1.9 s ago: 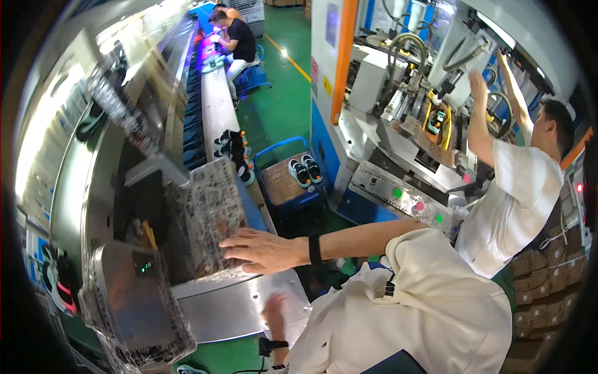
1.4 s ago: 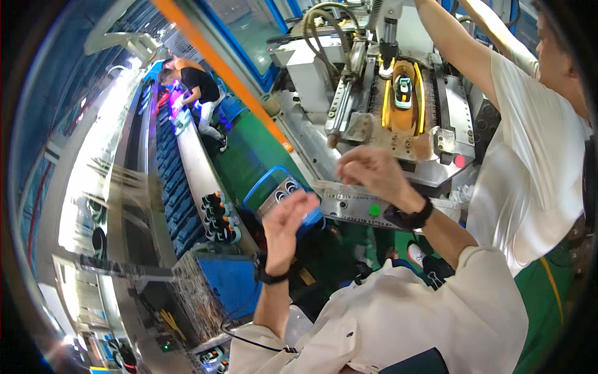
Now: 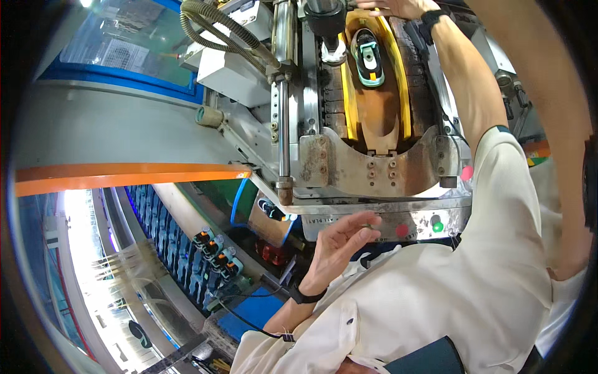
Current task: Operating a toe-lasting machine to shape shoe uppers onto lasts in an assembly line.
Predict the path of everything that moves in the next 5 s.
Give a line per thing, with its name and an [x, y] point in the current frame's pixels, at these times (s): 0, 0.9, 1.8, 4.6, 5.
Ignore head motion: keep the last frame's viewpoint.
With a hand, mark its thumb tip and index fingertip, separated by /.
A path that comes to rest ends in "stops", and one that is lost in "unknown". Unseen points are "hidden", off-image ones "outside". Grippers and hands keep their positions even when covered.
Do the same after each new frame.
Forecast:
left hand: [367, 232]/[372, 215] [362, 229]/[366, 218] [357, 214]/[362, 197] [256, 209]/[261, 192] [341, 289]/[342, 282]
right hand: outside [358, 29]/[358, 37] unknown

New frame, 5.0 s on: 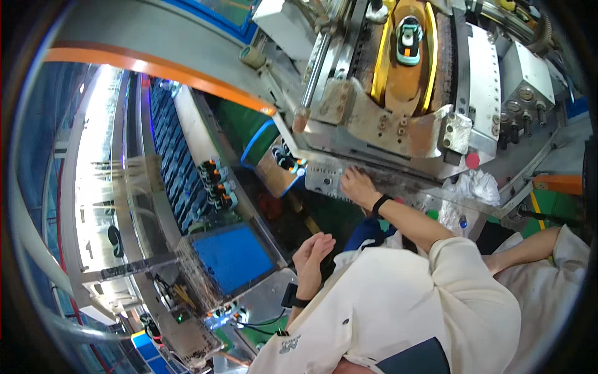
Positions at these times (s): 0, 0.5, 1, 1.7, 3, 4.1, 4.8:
black and mint sneaker on a last: hidden hidden hidden [117, 315] [188, 309] [263, 242] [419, 208]
left hand: [319, 240]/[324, 235] [340, 233]/[343, 227] [359, 224]/[360, 218] [287, 297]/[277, 286] [190, 302]/[198, 280] [273, 205]/[304, 194] [401, 174]/[421, 166]
right hand: [345, 186]/[346, 181] [352, 196]/[352, 185] [365, 213]/[364, 206] [167, 287]/[162, 286] [172, 283]/[162, 268] [285, 222]/[279, 208] [451, 189]/[453, 162]

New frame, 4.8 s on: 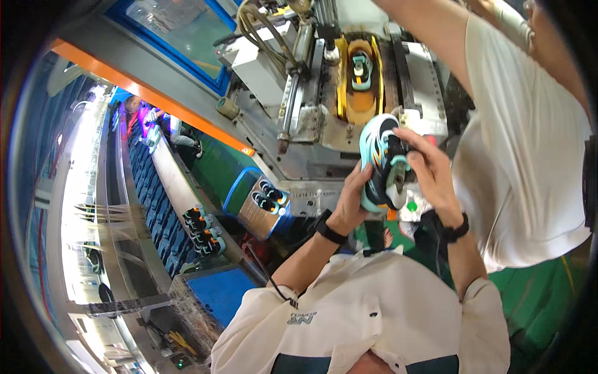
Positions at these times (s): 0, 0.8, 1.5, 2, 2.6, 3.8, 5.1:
black and mint sneaker on a last: [384, 164] [389, 108] [413, 92] [434, 86] [369, 68] [362, 72] [362, 72]
black and mint sneaker on a last: [361, 70] [361, 70] [361, 70] [361, 61] [326, 106] [265, 181] [263, 181]
left hand: [367, 164]/[383, 156] [375, 103]/[390, 107] [366, 94]/[359, 88] [369, 76]/[354, 73] [323, 131]/[327, 128] [260, 209]/[260, 210] [264, 209]/[261, 206]
right hand: [409, 156]/[403, 135] [432, 126]/[437, 108] [427, 108]/[434, 93] [450, 100]/[459, 88] [370, 56]/[381, 54] unknown

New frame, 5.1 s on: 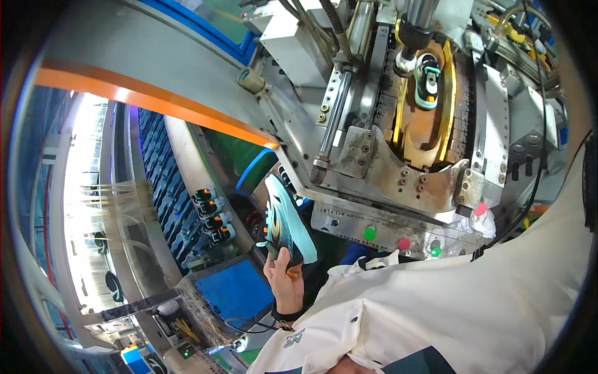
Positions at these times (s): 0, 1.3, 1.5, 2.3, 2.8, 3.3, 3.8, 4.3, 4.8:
black and mint sneaker on a last: [285, 224] [306, 263] [338, 292] [284, 350] [286, 371] [256, 368] outside stops
black and mint sneaker on a last: hidden hidden hidden hidden [136, 352] [157, 364] [153, 369] [249, 367] [471, 232]
left hand: [283, 252]/[279, 243] [305, 273]/[296, 258] [339, 276]/[328, 257] [312, 328]/[305, 325] [295, 357]/[298, 356] [261, 356]/[264, 362] [265, 347]/[264, 341] [234, 354]/[266, 335] [461, 233]/[454, 197]

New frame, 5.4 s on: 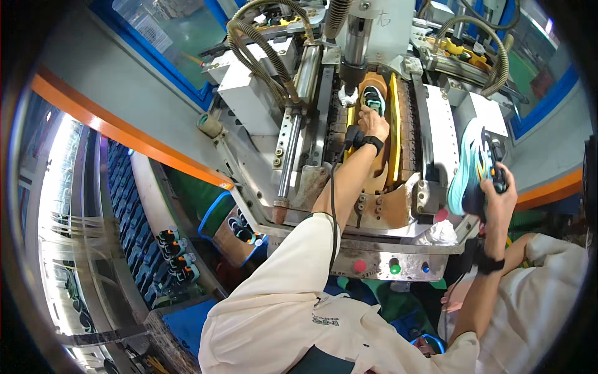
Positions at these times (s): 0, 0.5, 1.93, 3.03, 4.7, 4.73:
black and mint sneaker on a last: [477, 170] [369, 109] [389, 112] hidden hidden hidden
black and mint sneaker on a last: [373, 101] [281, 213] [258, 284] outside hidden hidden
black and mint sneaker on a last: hidden hidden hidden hidden outside [218, 358]
left hand: [384, 118]/[365, 108] [276, 246]/[276, 226] [243, 295]/[248, 291] outside outside/[219, 360] [220, 371]/[224, 348]
right hand: [489, 179]/[497, 164] [371, 97]/[383, 92] [425, 67]/[411, 47] [138, 358]/[132, 356] [223, 360]/[184, 358] [240, 364]/[206, 350]

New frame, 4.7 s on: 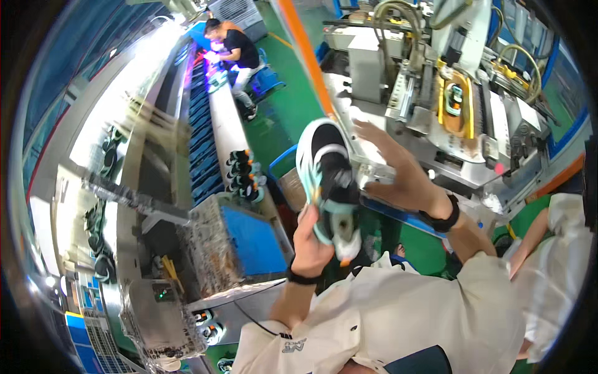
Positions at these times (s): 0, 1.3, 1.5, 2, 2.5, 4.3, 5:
black and mint sneaker on a last: [329, 187] [463, 101] [455, 99] [458, 93] [458, 93] hidden hidden
black and mint sneaker on a last: [454, 99] [440, 84] [390, 104] [375, 175] [372, 183] outside hidden
black and mint sneaker on a last: hidden hidden hidden hidden hidden [116, 302] [326, 209]
left hand: [321, 208]/[335, 184] [427, 126]/[422, 128] [378, 151]/[371, 147] [360, 213]/[355, 210] [356, 221]/[351, 219] [305, 364]/outside [307, 225]/[334, 202]
right hand: [364, 179]/[355, 135] [465, 90]/[472, 89] [456, 91]/[463, 89] [402, 176]/[403, 172] [392, 195]/[393, 188] [111, 307]/[105, 297] [347, 193]/[334, 156]

